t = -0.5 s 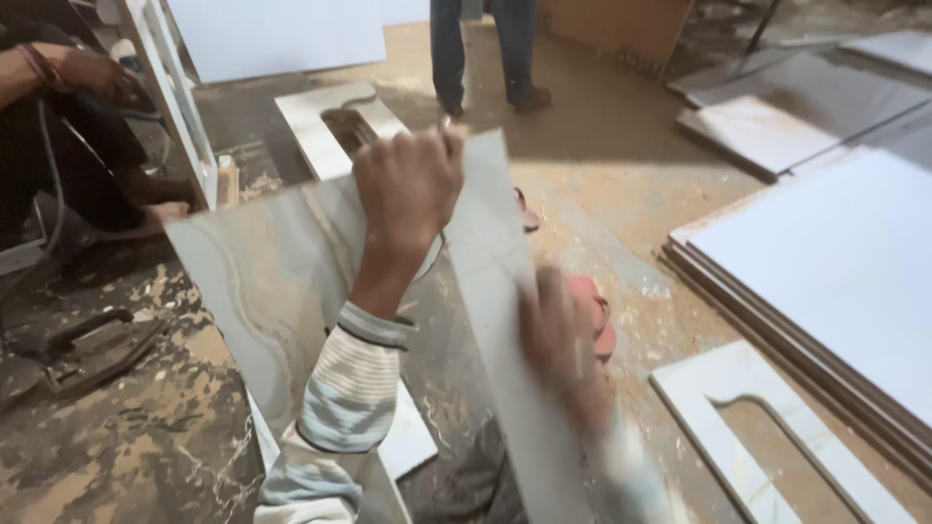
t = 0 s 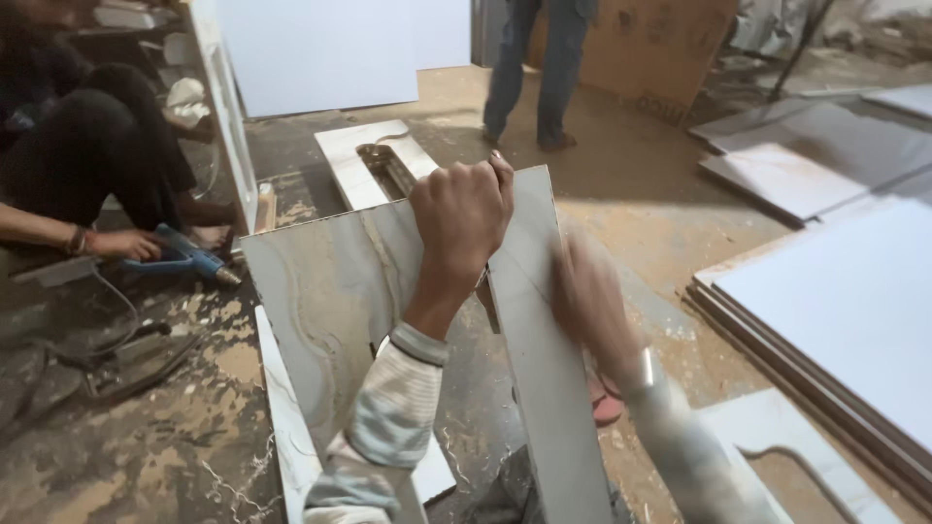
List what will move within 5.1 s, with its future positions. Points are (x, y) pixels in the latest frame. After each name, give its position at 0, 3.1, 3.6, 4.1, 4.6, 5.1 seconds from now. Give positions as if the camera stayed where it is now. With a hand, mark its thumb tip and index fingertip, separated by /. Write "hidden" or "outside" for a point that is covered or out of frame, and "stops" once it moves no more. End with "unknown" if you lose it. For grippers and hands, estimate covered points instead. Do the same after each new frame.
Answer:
marble-patterned panel with arched cutout: (437, 378) (374, 396) (378, 380) (374, 380) stops
left hand: (494, 154)/(486, 203) (299, 208)/(278, 229) (354, 220)/(323, 232) (356, 180)/(329, 210) (364, 165)/(339, 202) (385, 177)/(351, 204)
right hand: (560, 272)/(557, 243) (548, 459)/(544, 427) unknown

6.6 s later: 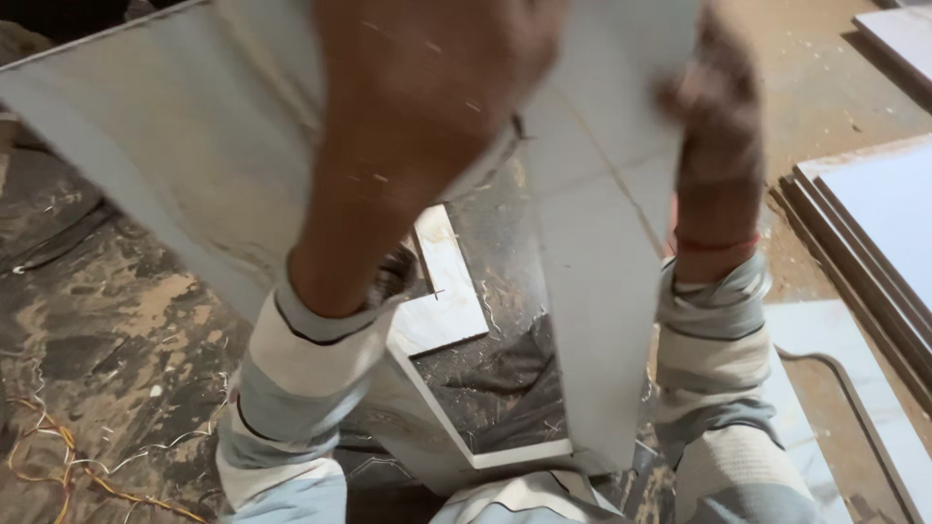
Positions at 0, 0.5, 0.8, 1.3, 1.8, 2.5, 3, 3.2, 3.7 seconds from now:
marble-patterned panel with arched cutout: (437, 233) (513, 238) (587, 199) (437, 403) (413, 400) (407, 402) (420, 394) (411, 406) (427, 395)
right hand: (679, 70)/(682, 22) outside (827, 23)/(836, 29) (691, 447)/(673, 451) (635, 494)/(652, 496) (600, 306)/(618, 305) (603, 397)/(623, 386) (605, 311)/(614, 298) (608, 432)/(630, 428)

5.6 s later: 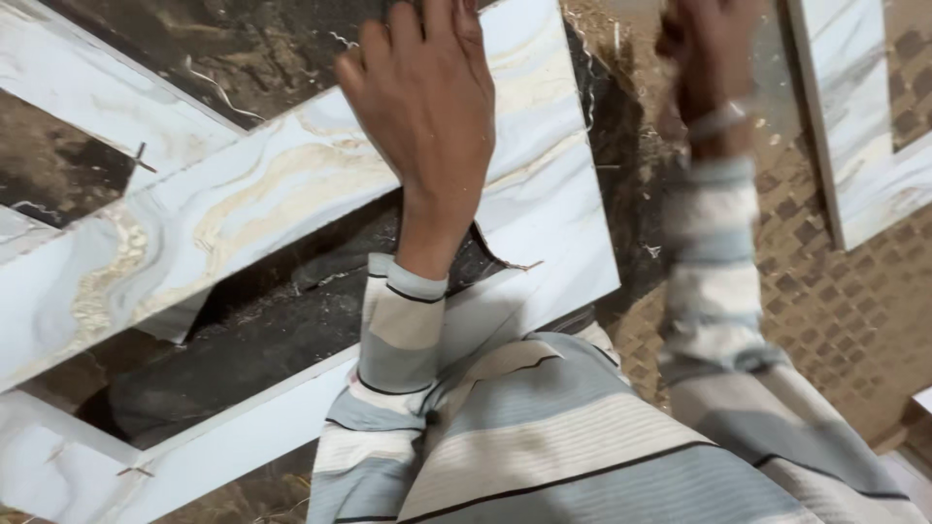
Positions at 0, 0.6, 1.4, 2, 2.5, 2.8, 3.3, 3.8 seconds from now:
marble-patterned panel with arched cutout: (269, 306) (258, 323) (252, 334) (263, 332) (263, 343) (273, 358) stops
small reddish sanding block: hidden (588, 177) (606, 271) (603, 271) (601, 271) (669, 261) (652, 291) (601, 250)
left hand: (461, 0)/outside (431, 25)/(412, 26) (541, 146)/(499, 71) (544, 310)/(563, 216) (549, 252)/(545, 160) (599, 392)/(604, 356) (550, 258)/(575, 240) (485, 172)/(492, 144)
right hand: (678, 10)/outside (557, 103)/(582, 129) (580, 289)/(590, 268) (583, 257)/(591, 234) (581, 295)/(575, 265) (673, 202)/(663, 206) (718, 259)/(666, 214) (570, 279)/(584, 243)

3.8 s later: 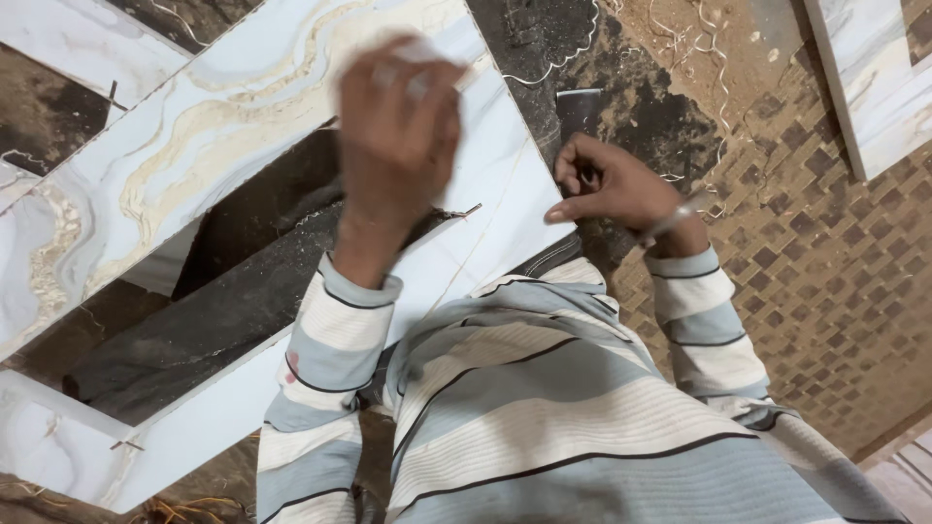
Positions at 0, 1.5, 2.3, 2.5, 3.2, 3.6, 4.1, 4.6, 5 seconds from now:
marble-patterned panel with arched cutout: (233, 277) (276, 231) (269, 232) (268, 232) (253, 38) (280, 41) outside outside outside
small reddish sanding block: (588, 186) (596, 44) hidden hidden hidden hidden hidden hidden hidden
left hand: (447, 88)/(450, 57) outside (94, 184)/(38, 179) unknown
right hand: (558, 220)/(571, 181) outside unknown

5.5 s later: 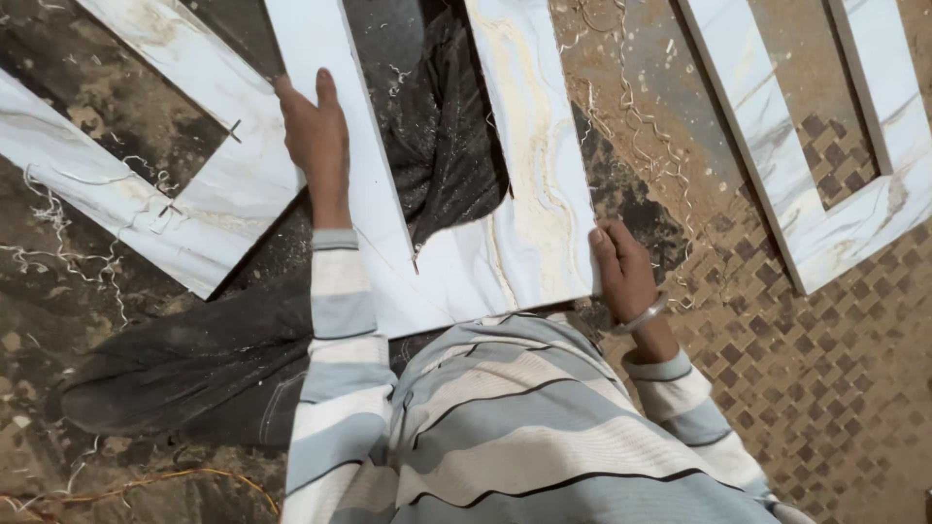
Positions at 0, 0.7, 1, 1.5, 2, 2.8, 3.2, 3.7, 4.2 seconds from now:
marble-patterned panel with arched cutout: (422, 73) (439, 107) (432, 116) (416, 118) (429, 159) (427, 161) (426, 165) (432, 184) (403, 155)
small reddish sanding block: hidden hidden hidden hidden (616, 352) (660, 319) (667, 306) (604, 286) hidden
left hand: (327, 77)/(285, 80) (518, 125)/(486, 84) (523, 109)/(489, 69) (569, 247)/(556, 187) (558, 261)/(554, 206) (553, 259)/(548, 207) (555, 261)/(549, 208) (558, 269)/(550, 217) (550, 265)/(542, 217)
right hand: (598, 236)/(591, 238) (604, 257)/(601, 269) (604, 253)/(602, 271) (603, 274)/(602, 295) (659, 316)/(622, 301) (715, 287)/(657, 261) (722, 275)/(659, 248) (590, 288)/(606, 265) (558, 153)/(564, 149)

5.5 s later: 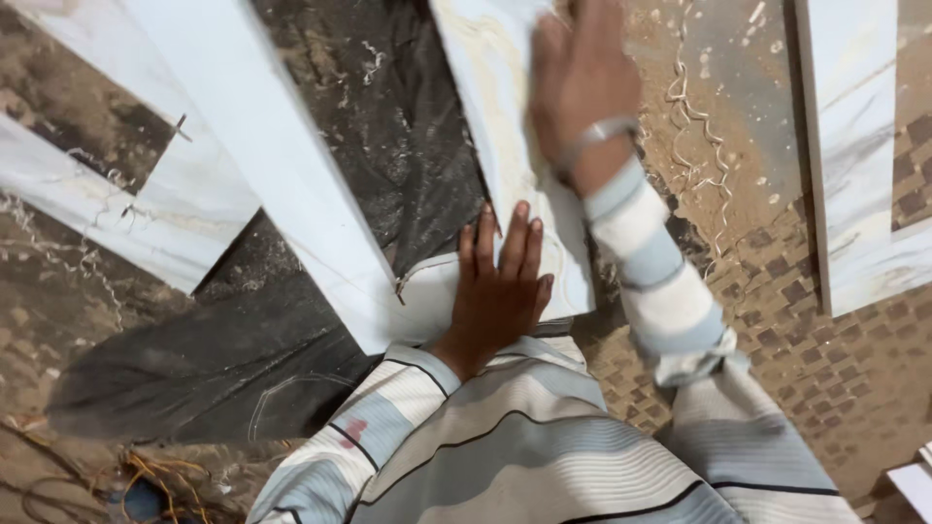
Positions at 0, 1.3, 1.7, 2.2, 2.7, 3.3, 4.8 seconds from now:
marble-patterned panel with arched cutout: (364, 65) outside (382, 6) (389, 4) (361, 6) (375, 18) (381, 50)
left hand: (550, 274)/(534, 220) (557, 248)/(542, 190) (557, 266)/(551, 208) (557, 259)/(550, 200) (553, 251)/(544, 190) (558, 254)/(548, 195) (549, 253)/(544, 195)
right hand: (550, 50)/(569, 39) outside (579, 237)/(597, 218) (577, 142)/(598, 116) outside (565, 96)/(581, 82) (584, 232)/(581, 201)

